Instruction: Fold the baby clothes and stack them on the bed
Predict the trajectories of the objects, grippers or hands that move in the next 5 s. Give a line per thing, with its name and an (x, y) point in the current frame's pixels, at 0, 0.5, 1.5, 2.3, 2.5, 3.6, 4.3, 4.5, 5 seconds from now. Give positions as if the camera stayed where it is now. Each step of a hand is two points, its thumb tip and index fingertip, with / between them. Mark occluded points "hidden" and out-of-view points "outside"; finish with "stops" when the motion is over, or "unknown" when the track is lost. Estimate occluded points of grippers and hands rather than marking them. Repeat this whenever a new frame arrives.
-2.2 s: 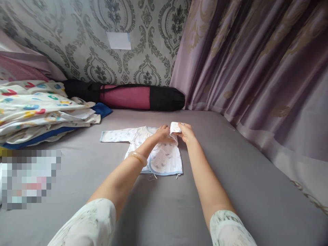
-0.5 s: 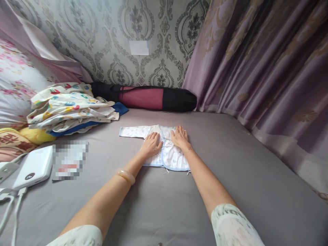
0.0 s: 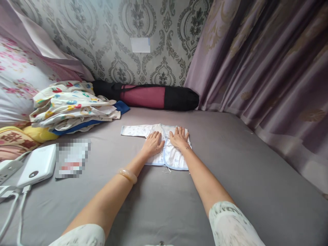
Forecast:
left hand: (163, 142)/(161, 135) (162, 142)/(161, 136) (152, 131)/(154, 126) (126, 128)/(124, 129) unknown
right hand: (171, 132)/(177, 128) (165, 133)/(166, 129) (161, 136)/(163, 129) (150, 133)/(152, 126) (150, 133)/(152, 126) (175, 126)/(170, 127) (174, 133)/(175, 124) (165, 131)/(165, 124) (163, 135)/(162, 129)

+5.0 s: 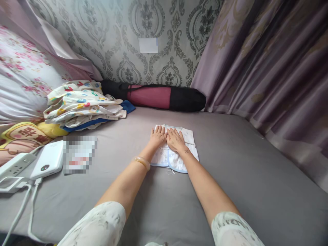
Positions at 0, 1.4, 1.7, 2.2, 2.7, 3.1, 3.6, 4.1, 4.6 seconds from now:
left hand: (167, 133)/(164, 128) (173, 132)/(168, 127) (172, 135)/(171, 129) (172, 141)/(170, 133) (170, 151)/(170, 142) (172, 159)/(172, 148) (164, 161)/(165, 147) (149, 158)/(146, 151) (152, 162)/(152, 155)
right hand: (168, 135)/(167, 129) (177, 132)/(182, 128) (175, 136)/(174, 129) (176, 142)/(174, 134) (175, 152)/(175, 142) (174, 160)/(174, 147) (192, 167)/(191, 154) (198, 168)/(198, 161) (197, 169)/(194, 169)

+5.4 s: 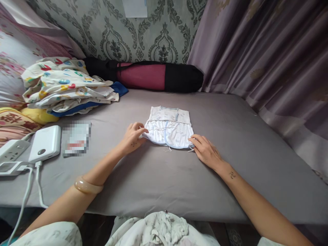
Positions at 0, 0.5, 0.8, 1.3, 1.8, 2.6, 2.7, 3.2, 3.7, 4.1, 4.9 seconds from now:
left hand: (146, 137)/(149, 133) (144, 138)/(153, 137) (143, 146)/(153, 145) (147, 128)/(153, 125) (152, 116)/(155, 114) (152, 112)/(152, 113) (152, 112)/(151, 113) (152, 111)/(151, 113) (169, 119)/(170, 116) (168, 122)/(168, 117) (159, 120)/(155, 114)
right hand: (196, 146)/(187, 141) (201, 144)/(186, 140) (204, 152)/(188, 149) (200, 135)/(188, 128) (191, 121)/(185, 116) (189, 117)/(188, 116) (189, 117)/(188, 116) (189, 116)/(189, 117) (174, 121)/(171, 115) (171, 123)/(168, 117) (178, 123)/(183, 117)

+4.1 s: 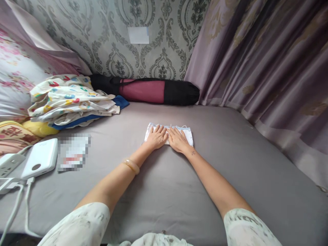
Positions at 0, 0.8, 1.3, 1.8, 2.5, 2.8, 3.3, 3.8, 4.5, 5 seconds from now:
left hand: (167, 135)/(167, 129) (158, 133)/(154, 126) (159, 132)/(154, 125) (163, 134)/(159, 128) (168, 137)/(166, 131) (168, 137)/(170, 130) (168, 137)/(169, 130) (155, 134)/(157, 130) (147, 134)/(152, 126) (144, 131)/(148, 125)
right hand: (170, 136)/(167, 130) (177, 136)/(181, 130) (180, 135)/(184, 128) (177, 137)/(179, 131) (173, 138)/(174, 131) (173, 136)/(172, 129) (171, 136)/(170, 129) (163, 135)/(165, 129) (157, 133)/(160, 127) (151, 132)/(154, 126)

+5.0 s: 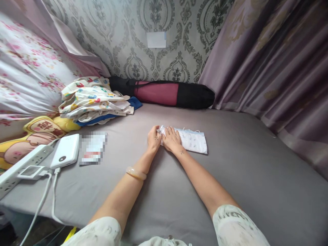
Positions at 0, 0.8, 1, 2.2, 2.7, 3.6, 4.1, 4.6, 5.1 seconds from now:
left hand: (157, 133)/(160, 127) (158, 129)/(160, 125) (160, 131)/(164, 126) (176, 139)/(177, 134) (175, 138)/(175, 132) (174, 136)/(171, 130) (167, 130)/(169, 130) (165, 131)/(167, 130) (168, 126)/(169, 125)
right hand: (163, 134)/(166, 128) (159, 138)/(159, 128) (165, 133)/(166, 127) (179, 137)/(179, 131) (184, 136)/(187, 131) (192, 136)/(196, 131) (196, 135)/(194, 134) (197, 135)/(194, 132) (200, 133)/(197, 131)

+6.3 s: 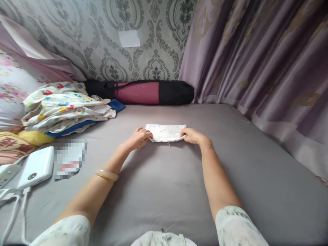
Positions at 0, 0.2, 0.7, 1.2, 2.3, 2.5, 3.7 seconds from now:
left hand: (144, 139)/(152, 140) (143, 142)/(152, 141) (159, 129)/(163, 124) (165, 132)/(165, 127) (164, 131)/(161, 125) (163, 131)/(159, 126) (156, 130)/(157, 126)
right hand: (188, 139)/(180, 139) (187, 142)/(180, 141) (173, 127)/(170, 120) (167, 134)/(166, 126) (170, 131)/(172, 125) (171, 132)/(173, 126) (173, 131)/(175, 125)

